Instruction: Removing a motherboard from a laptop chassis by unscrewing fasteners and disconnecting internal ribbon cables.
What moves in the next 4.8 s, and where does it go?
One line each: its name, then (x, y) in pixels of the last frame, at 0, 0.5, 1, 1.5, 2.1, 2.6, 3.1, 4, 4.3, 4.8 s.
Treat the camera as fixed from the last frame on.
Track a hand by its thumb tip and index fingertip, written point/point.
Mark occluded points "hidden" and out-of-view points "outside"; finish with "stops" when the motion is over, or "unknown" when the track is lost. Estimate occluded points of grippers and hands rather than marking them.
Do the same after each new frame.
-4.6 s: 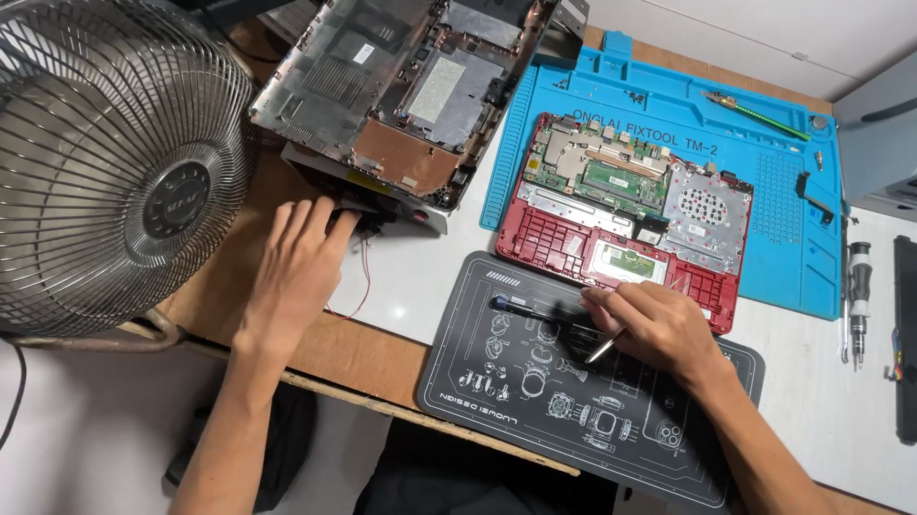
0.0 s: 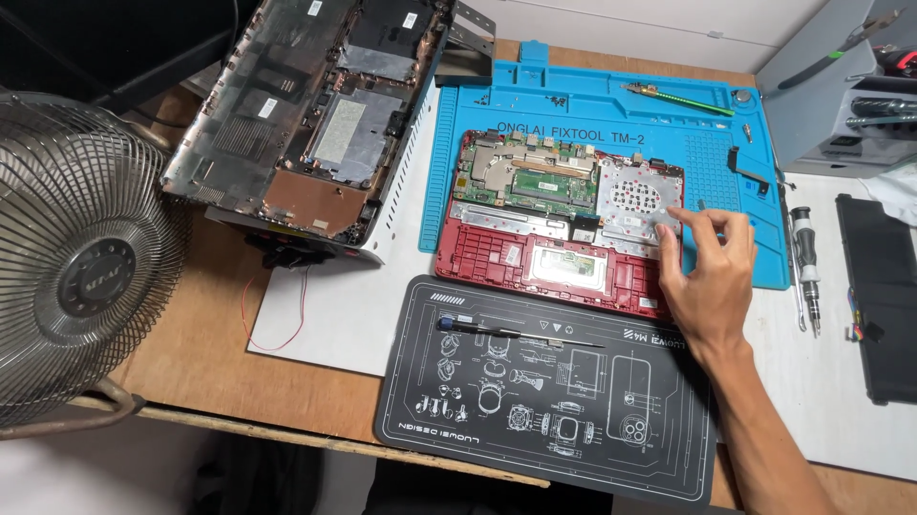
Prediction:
black screwdriver with blue cap: (513, 333) (513, 333) (518, 332) (533, 313) (595, 294) (712, 225) (691, 232) (698, 227) (708, 228) (696, 136)
right hand: (663, 229)/(672, 212) (632, 245)/(634, 226) (632, 249)/(627, 233) (639, 248)/(644, 222) (599, 285)/(582, 281) (692, 223)/(681, 228) (670, 224)/(664, 235) (685, 216)/(677, 229) (698, 210)/(689, 220) (672, 131)/(683, 130)

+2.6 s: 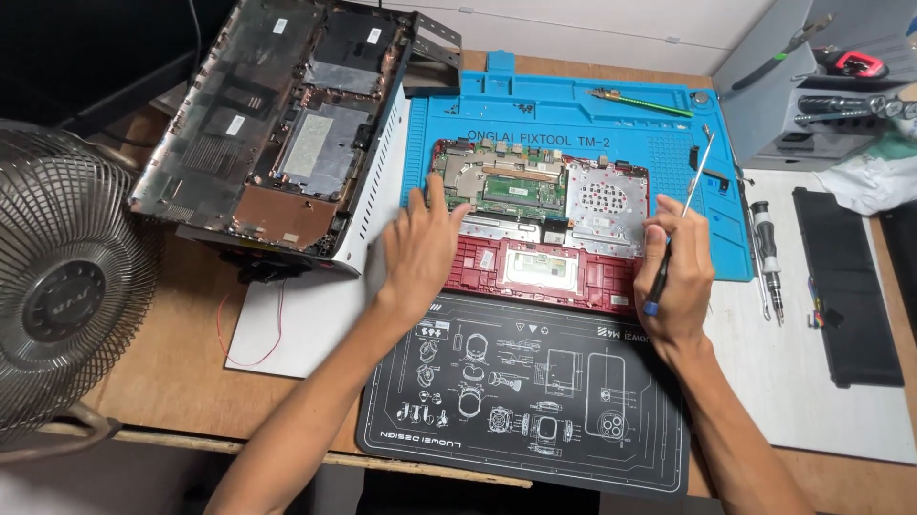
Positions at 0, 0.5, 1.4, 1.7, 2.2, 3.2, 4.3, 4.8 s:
red laptop chassis with motherboard: (539, 226) (538, 225) (549, 240) stops
black screwdriver with blue cap: (678, 229) (661, 236) (667, 231) (676, 231) (656, 145) (441, 122) (417, 117) (429, 120)
left hand: (472, 208)/(435, 181) (471, 220)/(438, 196) (484, 245)/(462, 222) (463, 223)/(458, 218) (439, 202)/(437, 203) (435, 209)/(437, 186) (440, 207)/(440, 187) (449, 211)/(439, 188)
right hand: (659, 227)/(650, 232) (640, 229)/(636, 240) (655, 221)/(648, 233) (666, 215)/(659, 224) (635, 141)/(645, 139) (446, 125)/(462, 72) (418, 94)/(437, 76) (429, 94)/(450, 78)

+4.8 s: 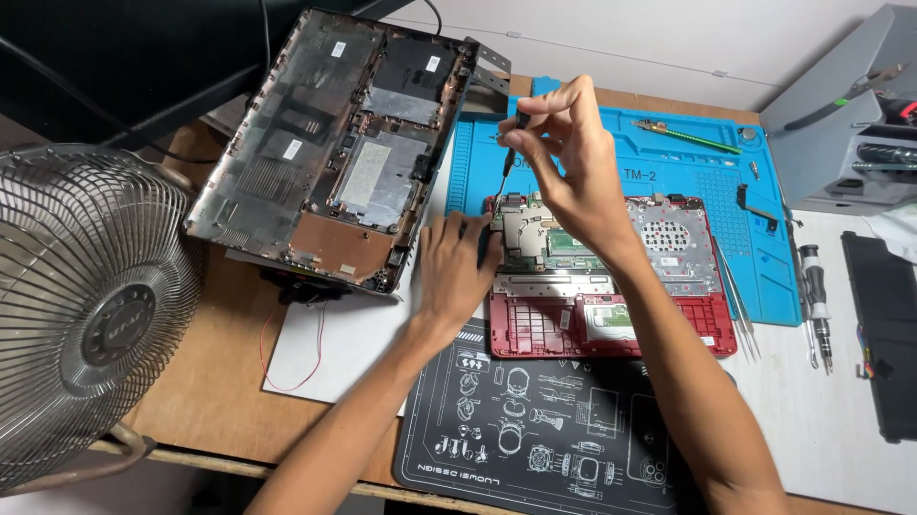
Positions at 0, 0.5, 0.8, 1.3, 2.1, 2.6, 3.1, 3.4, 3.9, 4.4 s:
right hand: (509, 134)/(534, 120) (506, 140)/(538, 120) (515, 133)/(534, 120) (501, 143)/(525, 123) (507, 140)/(526, 124) (497, 151)/(518, 131) (510, 141)/(526, 120) (510, 138)/(531, 122) (504, 145)/(522, 119) (519, 131)/(534, 94)

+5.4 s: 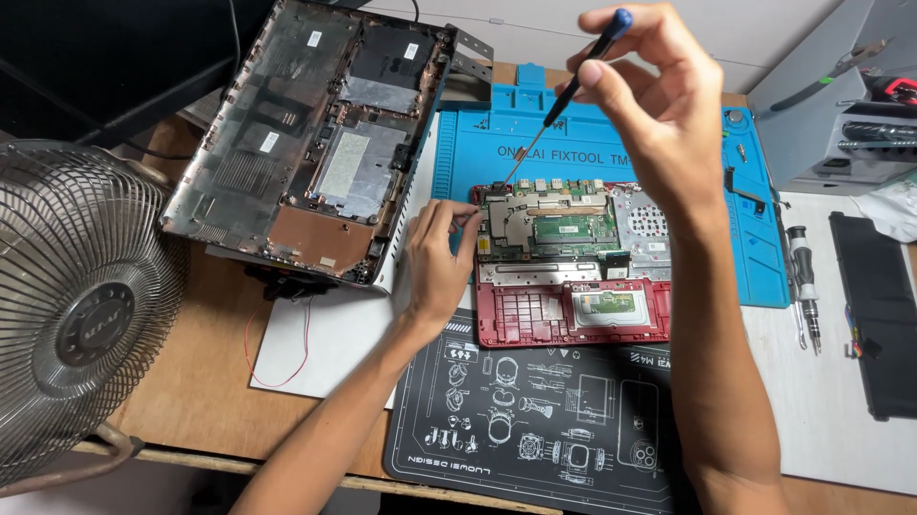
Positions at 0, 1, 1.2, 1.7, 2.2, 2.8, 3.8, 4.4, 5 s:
black screwdriver with blue cap: (557, 107) (578, 123) (682, 82) (716, 211) (729, 190) (868, 179) outside (904, 168) (898, 171)
left hand: (480, 217)/(475, 216) (486, 223)/(483, 225) (489, 223)/(484, 223) (507, 231)/(507, 232) (506, 235)/(509, 231) (554, 209)/(550, 209) (670, 141)/(676, 148) (688, 154)/(669, 164) (680, 157)/(665, 169)
right hand: (584, 65)/(595, 35) (569, 126)/(568, 120) (656, 87)/(661, 88) (698, 198)/(716, 214) (728, 189)/(707, 197) (879, 165)/(861, 160) outside outside/(912, 151) (910, 152)/(897, 153)

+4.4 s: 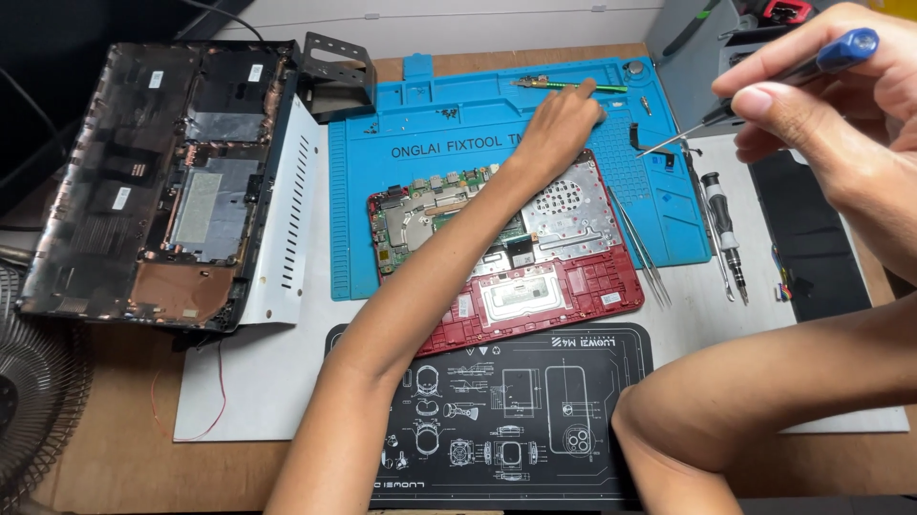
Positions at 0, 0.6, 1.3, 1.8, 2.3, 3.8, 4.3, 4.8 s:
black screwdriver with blue cap: (728, 109) (726, 113) (710, 116) (739, 72) hidden (573, 231) (560, 238) (670, 199)
left hand: (593, 116)/(577, 130) (588, 120)/(576, 136) (459, 136)/(461, 118) (421, 214)/(419, 199) (396, 217)/(402, 207) (370, 221)/(384, 198) (383, 219)/(390, 205) (389, 219)/(389, 203)
right hand: (738, 86)/(732, 88) (730, 90)/(724, 92) (716, 97)/(709, 95) (755, 63)/(743, 49) (609, 44)/(620, 22) (553, 232)/(557, 215) (544, 239)/(546, 218) (661, 195)/(666, 185)

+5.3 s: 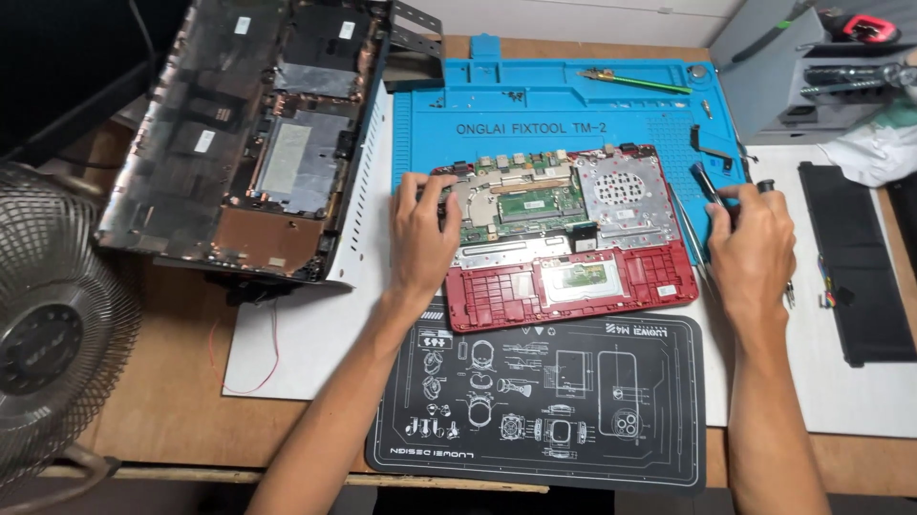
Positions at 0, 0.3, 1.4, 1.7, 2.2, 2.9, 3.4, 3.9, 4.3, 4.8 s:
thin black pry tool: (763, 199) (763, 199) (763, 199) (763, 199) (763, 199) (756, 190) (753, 196) (754, 198) (774, 171) (731, 169)
right hand: (717, 205)/(726, 195) (714, 204)/(722, 194) (645, 206)/(641, 201) (756, 203)/(753, 201) (768, 215)/(763, 197) (774, 221)/(769, 204) (779, 222)/(771, 209) (766, 224)/(785, 203) (793, 200)/(796, 178) (745, 170)/(753, 165)

